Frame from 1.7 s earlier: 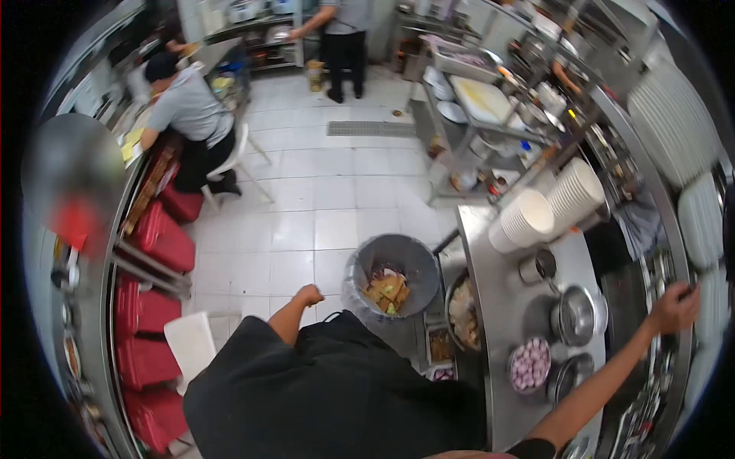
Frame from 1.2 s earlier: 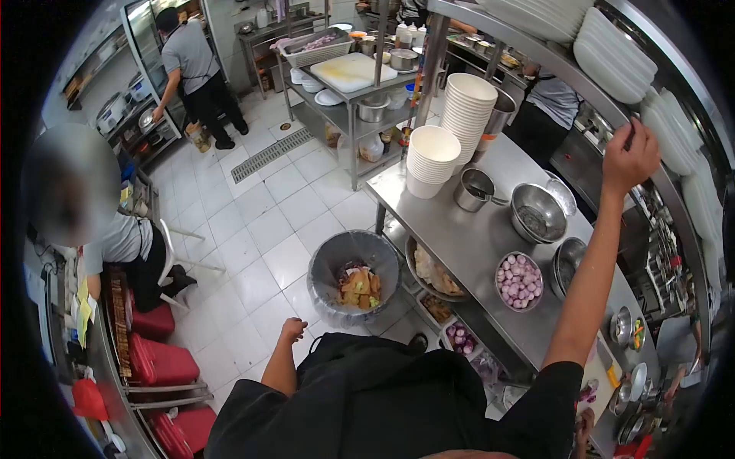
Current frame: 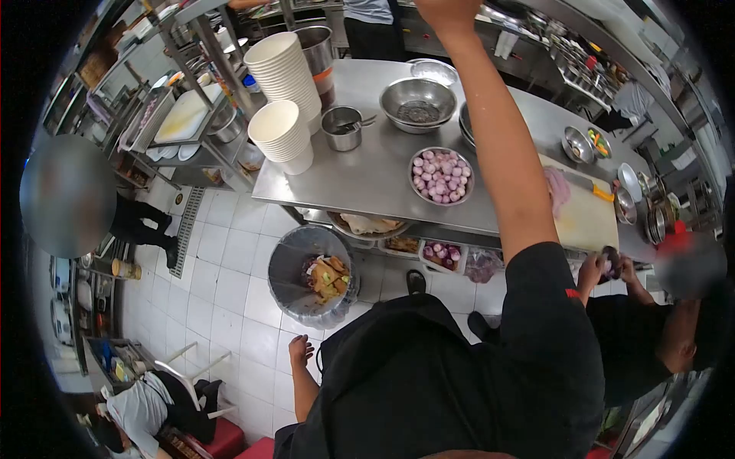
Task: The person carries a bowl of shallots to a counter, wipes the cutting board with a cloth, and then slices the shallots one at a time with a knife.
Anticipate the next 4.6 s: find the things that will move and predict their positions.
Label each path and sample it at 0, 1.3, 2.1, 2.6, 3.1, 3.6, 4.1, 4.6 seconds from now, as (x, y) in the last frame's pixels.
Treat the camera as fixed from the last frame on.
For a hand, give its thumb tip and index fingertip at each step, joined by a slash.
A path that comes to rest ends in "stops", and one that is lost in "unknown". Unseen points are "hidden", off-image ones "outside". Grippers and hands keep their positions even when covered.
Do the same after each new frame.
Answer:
knife with orange handle: (583, 184) (586, 184) (584, 194) (535, 239) (377, 279) (427, 283) (515, 229) (586, 217)
left hand: (306, 335)/(304, 335) (454, 251)/(448, 242) (517, 241)/(512, 238) (408, 304)/(398, 307) (369, 354)/(367, 359) (366, 368)/(364, 372) (486, 260)/(481, 252) (545, 196)/(543, 179)
right hand: outside (595, 199)/(596, 194) (601, 216)/(605, 214) (560, 253)/(556, 245) (383, 283)/(393, 291) (426, 286)/(436, 290) (540, 263)/(539, 271) (591, 249)/(588, 259)

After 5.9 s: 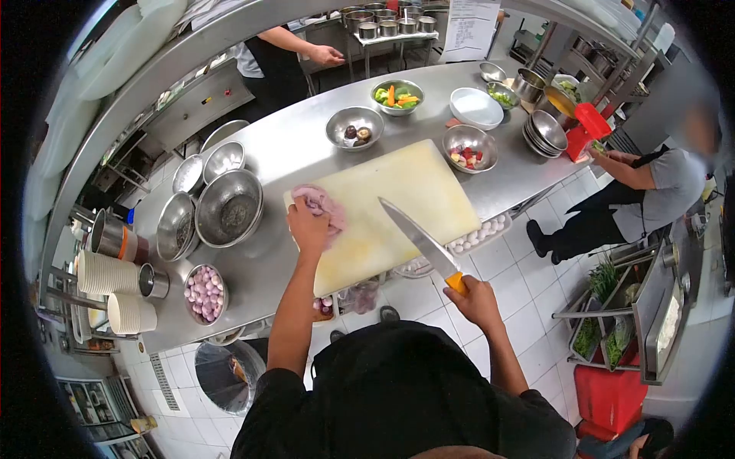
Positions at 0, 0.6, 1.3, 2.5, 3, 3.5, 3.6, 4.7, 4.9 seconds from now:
knife with orange handle: (427, 247) (420, 226) (390, 207) (380, 201) (378, 206) (351, 232) (350, 233) (335, 226) (335, 224)
pink cloth: (322, 211) (265, 269) (252, 266) stops
peeled shallot: hidden hidden hidden hidden (309, 251) (330, 239) (331, 240) (336, 238) (337, 239)
left hand: (324, 215)/(304, 199) (255, 273)/(243, 258) (253, 278)/(242, 262) (201, 296)/(194, 281) (312, 255)/(304, 245) (328, 244)/(324, 236) (329, 243)/(326, 236) stops
right hand: (446, 291)/(461, 290) (439, 269)/(454, 266) (416, 239)/(426, 232) (402, 236)/(410, 212) (398, 236)/(397, 216) (374, 260)/(373, 240) (375, 262)/(373, 242) (354, 254)/(349, 224) (352, 249)/(347, 218)

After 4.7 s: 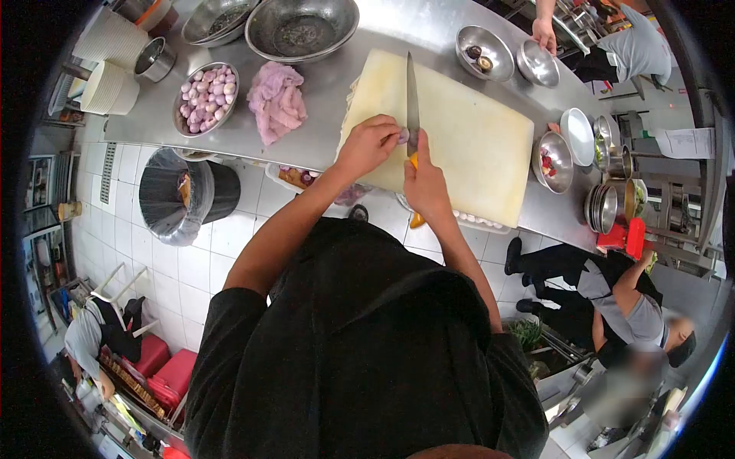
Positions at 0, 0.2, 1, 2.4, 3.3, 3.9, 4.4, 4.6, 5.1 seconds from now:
right hand: (410, 165)/(427, 133) (413, 159)/(430, 127) (409, 155)/(428, 123) (413, 174)/(429, 140) (415, 165)/(430, 128) (412, 175)/(429, 136) (416, 179)/(431, 139) (405, 170)/(422, 131) (415, 181)/(430, 144)

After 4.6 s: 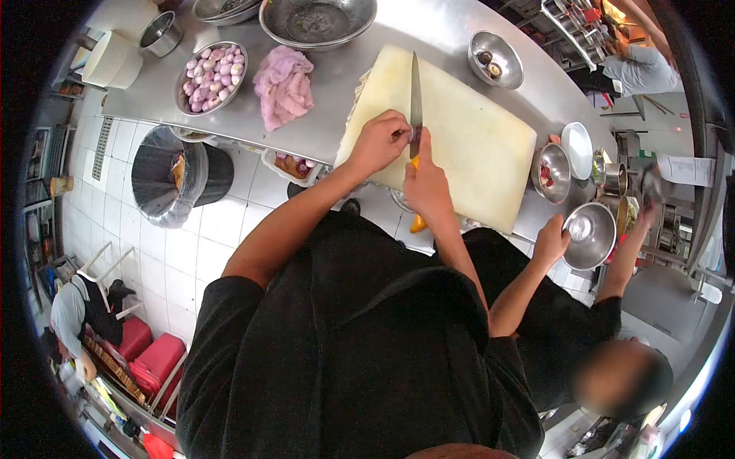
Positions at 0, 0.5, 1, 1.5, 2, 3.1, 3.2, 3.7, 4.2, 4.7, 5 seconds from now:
knife with orange handle: (416, 126) (421, 137) (415, 120) (422, 137) (420, 139) (422, 129) (422, 131) (425, 141) (426, 145) (420, 135) (425, 132)
peeled shallot: (409, 134) (410, 136) (409, 136) (409, 137) (409, 136) (415, 148) (420, 150) (428, 147) stops
right hand: (410, 168)/(430, 131) (420, 181)/(437, 145) (407, 161)/(426, 125) (423, 184)/(439, 147) (421, 183)/(437, 146) (417, 174)/(435, 138) (416, 175)/(435, 139) (423, 184)/(440, 148) (423, 190)/(442, 153) (416, 177)/(433, 140) (424, 174)/(440, 136)

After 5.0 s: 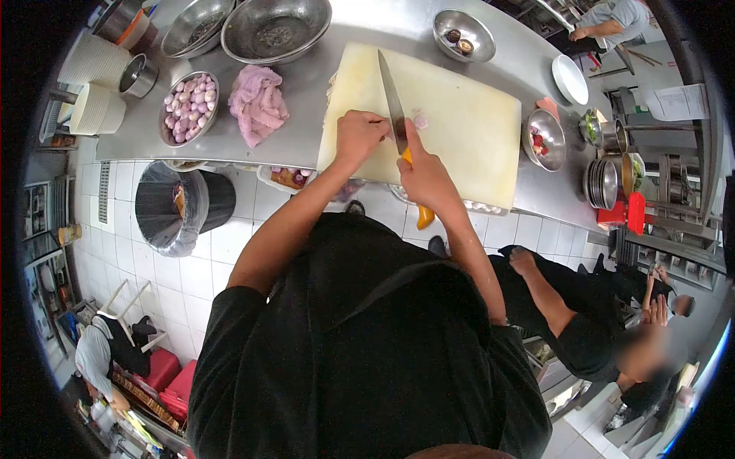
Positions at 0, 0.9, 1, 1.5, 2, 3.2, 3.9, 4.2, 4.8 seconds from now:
knife with orange handle: (397, 119) (391, 108) (397, 120) (395, 129) (392, 121) (384, 112) (425, 115) (401, 111) (404, 111)
peeled shallot: (387, 129) (384, 130) (382, 129) (382, 129) (384, 128) (440, 131) stops
peeled shallot: hidden hidden hidden hidden hidden hidden hidden (176, 126) (279, 100)
left hand: (385, 123)/(385, 125) (383, 125)/(384, 125) (382, 125)/(384, 127) (382, 125)/(384, 128) (381, 125)/(383, 127) (352, 126)/(350, 122) (179, 141)/(174, 138) (181, 135)/(176, 119) (276, 112)/(278, 92)
right hand: (404, 161)/(413, 120) (395, 154)/(409, 116) (402, 162)/(414, 122) (401, 170)/(413, 130) (396, 164)/(408, 125) (386, 156)/(401, 120) (425, 157)/(437, 121) (402, 149)/(413, 126) (401, 148)/(412, 132)

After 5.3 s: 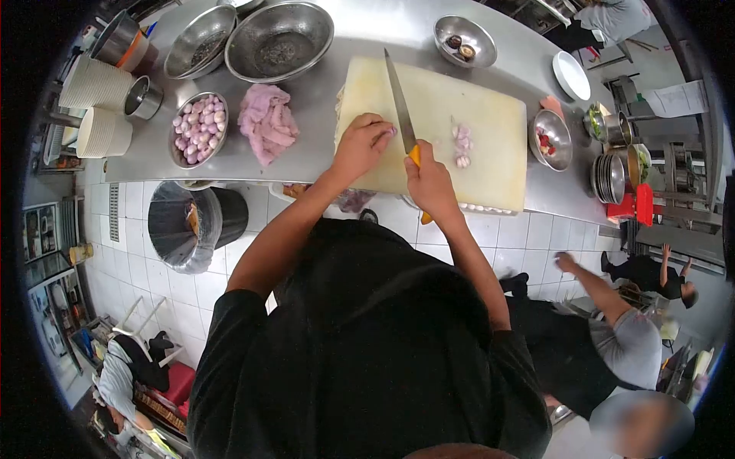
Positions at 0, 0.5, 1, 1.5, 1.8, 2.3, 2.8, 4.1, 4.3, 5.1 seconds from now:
knife with orange handle: (405, 119) (400, 113) (396, 114) (398, 116) (397, 110) (401, 118) (397, 133) (387, 115) (387, 114) (392, 133)
left hand: (390, 136)/(390, 128) (388, 134)/(389, 127) (388, 136)/(390, 128) (388, 137)/(390, 131) (391, 137)/(392, 130) (386, 138)/(388, 126) (383, 138)/(382, 132) (381, 141)/(381, 135) (387, 139)/(389, 132) (381, 138)/(380, 139)
right hand: (410, 161)/(420, 144) (401, 152)/(411, 145) (396, 151)/(407, 141) (399, 158)/(410, 153) (397, 152)/(408, 145) (410, 159)/(420, 144) (404, 175)/(416, 162) (391, 159)/(399, 148) (394, 158)/(402, 146) (399, 177)/(409, 166)

